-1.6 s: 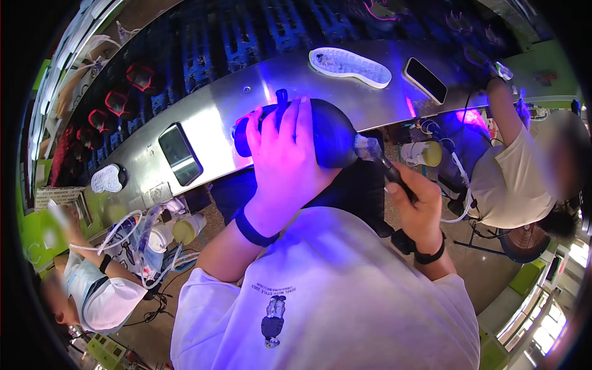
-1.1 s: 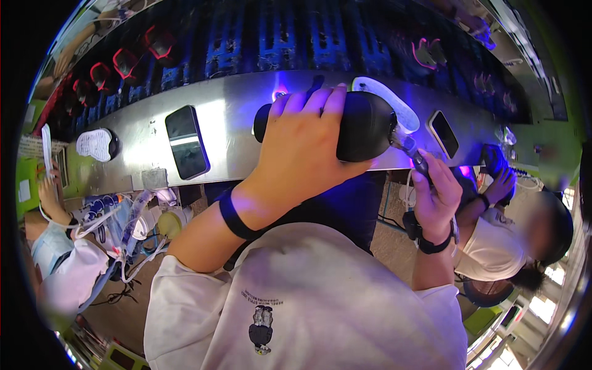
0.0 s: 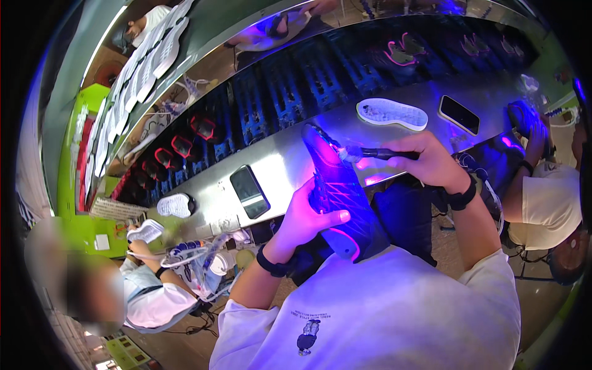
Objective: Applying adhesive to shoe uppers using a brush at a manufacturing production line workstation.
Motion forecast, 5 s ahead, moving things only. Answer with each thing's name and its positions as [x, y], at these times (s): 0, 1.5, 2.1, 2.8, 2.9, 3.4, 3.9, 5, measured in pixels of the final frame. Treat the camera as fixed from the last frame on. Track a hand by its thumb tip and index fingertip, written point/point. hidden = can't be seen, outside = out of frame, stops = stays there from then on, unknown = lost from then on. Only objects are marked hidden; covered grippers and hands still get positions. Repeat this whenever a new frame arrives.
adhesive brush with black handle: [375, 153] [422, 172] [402, 149] [389, 145] [392, 149] [397, 124] [410, 155] [445, 144]
black shoe upper with red trim: [340, 194] [337, 190] [311, 182] [337, 177] [339, 176] [345, 180] [352, 147] [220, 118]
left hand: [348, 214]/[338, 179] [315, 177]/[339, 183] [293, 173]/[320, 175] [322, 189]/[360, 198] [331, 190]/[372, 204] [330, 165]/[354, 152] [355, 184]/[342, 127] [236, 103]/[229, 104]
right hand: [391, 164]/[380, 147] [432, 182]/[421, 163] [420, 159]/[405, 139] [406, 150]/[391, 132] [407, 155]/[393, 138] [404, 140]/[401, 126] [419, 172]/[415, 153] [449, 166]/[445, 149]

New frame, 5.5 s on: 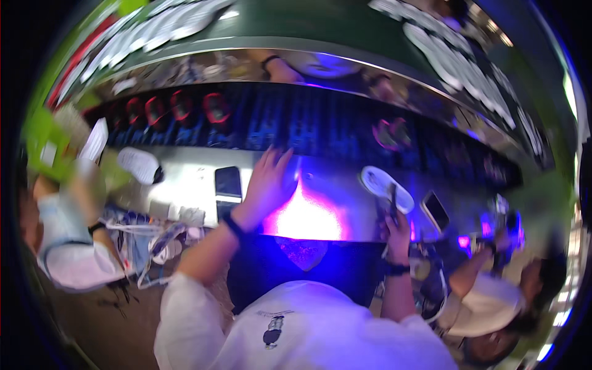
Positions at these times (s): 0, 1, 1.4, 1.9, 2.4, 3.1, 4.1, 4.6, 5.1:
adhesive brush with black handle: [393, 201] [392, 202] [389, 203] [391, 197] [405, 200] [405, 199] [410, 253] [420, 254] [401, 202]
left hand: [294, 177]/[286, 147] [303, 207]/[288, 186] [305, 205]/[291, 184] [308, 200]/[295, 181] [314, 201]/[307, 183] [315, 202]/[306, 183] [325, 203]/[313, 183] [327, 204]/[316, 184] [333, 183]/[319, 166]
right hand: [386, 217]/[389, 209] [390, 216]/[386, 207] [386, 216]/[387, 205] [386, 211]/[391, 199] [395, 214]/[399, 203] [395, 214]/[404, 201] [406, 275]/[408, 253] [413, 269]/[423, 255] [397, 216]/[397, 208]

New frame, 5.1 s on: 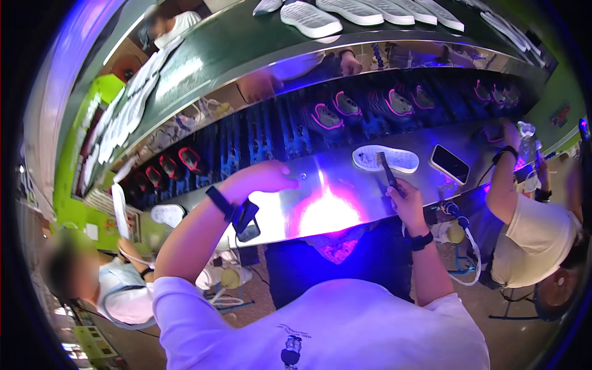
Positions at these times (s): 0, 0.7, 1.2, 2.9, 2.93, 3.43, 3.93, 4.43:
adhesive brush with black handle: [388, 173] [392, 171] [393, 173] [383, 196] [377, 197] [350, 205] [358, 218] [370, 239]
grey shoe upper with pink trim: [326, 117] [317, 122] [274, 119] [319, 218] [315, 222] [323, 236] stops
left hand: [297, 184]/[287, 172] [318, 109]/[311, 112] [280, 104]/[269, 103] [331, 227]/[314, 192] [333, 235]/[310, 201] [327, 262]/[325, 243] [328, 263]/[329, 243] [335, 260]/[332, 234]
right hand: [389, 190]/[388, 180] [391, 188]/[392, 177] [392, 189]/[393, 178] [390, 207]/[390, 195] [384, 208]/[383, 195] [357, 214]/[356, 205] [364, 228]/[364, 218] [375, 249]/[373, 238]

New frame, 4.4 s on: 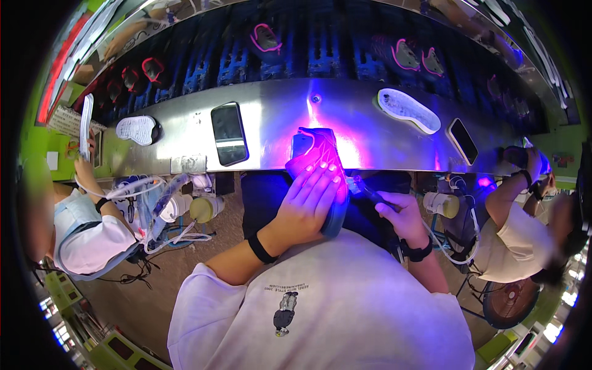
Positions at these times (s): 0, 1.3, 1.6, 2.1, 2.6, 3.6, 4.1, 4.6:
adhesive brush with black handle: [370, 192] [420, 153] [408, 133] [410, 132] [401, 157] [408, 194] [423, 161] [406, 161]
grey shoe upper with pink trim: [321, 176] [367, 113] [356, 107] [370, 143] [381, 166] [355, 151] [360, 156] [348, 161]
left hand: [331, 211]/[337, 178] [381, 140]/[369, 92] [340, 146]/[339, 92] [361, 195]/[360, 127] [373, 178]/[366, 150] [348, 148]/[343, 133] [330, 142]/[353, 150] [328, 163]/[364, 177]
right hand: [375, 206]/[373, 193] [417, 166]/[421, 151] [402, 151]/[403, 138] [416, 149]/[411, 131] [404, 172]/[403, 157] [410, 205]/[409, 193] [431, 176]/[431, 156] [407, 174]/[406, 153]

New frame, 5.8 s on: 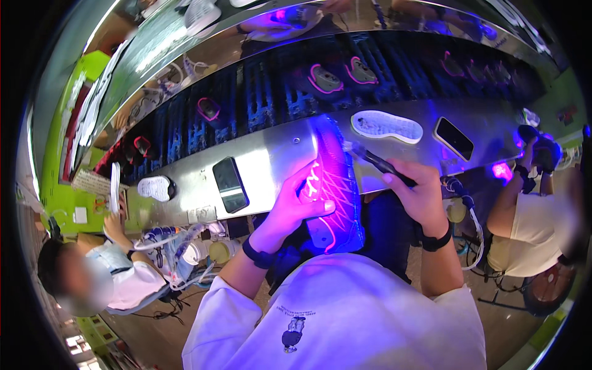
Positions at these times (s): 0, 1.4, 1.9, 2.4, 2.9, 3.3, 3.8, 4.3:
adhesive brush with black handle: [377, 162] [395, 133] [394, 148] [393, 140] [392, 138] [403, 138] [398, 162] [357, 170]
grey shoe upper with pink trim: [331, 188] [231, 99] stops
grey shoe upper with pink trim: [325, 80] [314, 81] [322, 87] [281, 82] [267, 90] stops
grey shoe upper with pink trim: [362, 71] [362, 71] [362, 71] [362, 71] [348, 75] [336, 158] [328, 181] [326, 207]
left hand: [333, 205]/[329, 163] [310, 66]/[304, 68] [310, 74]/[305, 81] [279, 66]/[270, 67] [337, 60]/[325, 62] [322, 168]/[335, 137] [337, 191]/[332, 158] [333, 235]/[329, 214]
right hand: [386, 178]/[386, 162] [399, 156]/[397, 146] [395, 165]/[394, 156] [398, 162]/[397, 151] [394, 160]/[394, 149] [402, 158]/[402, 145] [401, 177]/[401, 165] [364, 179]/[362, 169]

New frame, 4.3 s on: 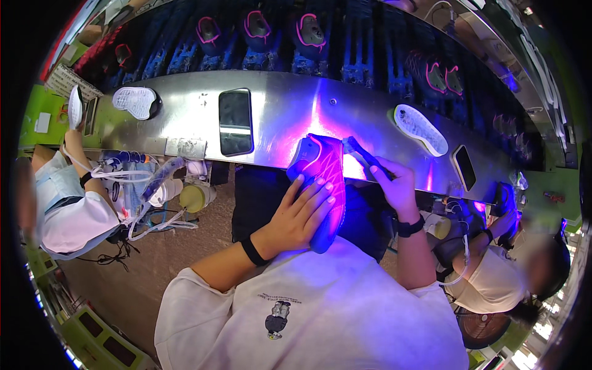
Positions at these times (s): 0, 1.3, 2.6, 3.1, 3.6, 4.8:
adhesive brush with black handle: [367, 158] [379, 213] [413, 219] [427, 172] [422, 149] [410, 189]
grey shoe upper with pink trim: [322, 187] [342, 188] [384, 174] [383, 137] [369, 153] [378, 185]
left hand: [323, 221]/[331, 198] [348, 221]/[357, 182] [393, 191]/[396, 148] [390, 163]/[388, 106] [351, 188]/[366, 115] [384, 179]/[383, 164]
right hand: [372, 170]/[371, 159] [381, 224]/[378, 211] [405, 233]/[407, 219] [421, 188]/[428, 173] [424, 168]/[426, 153] [409, 200]/[408, 187]

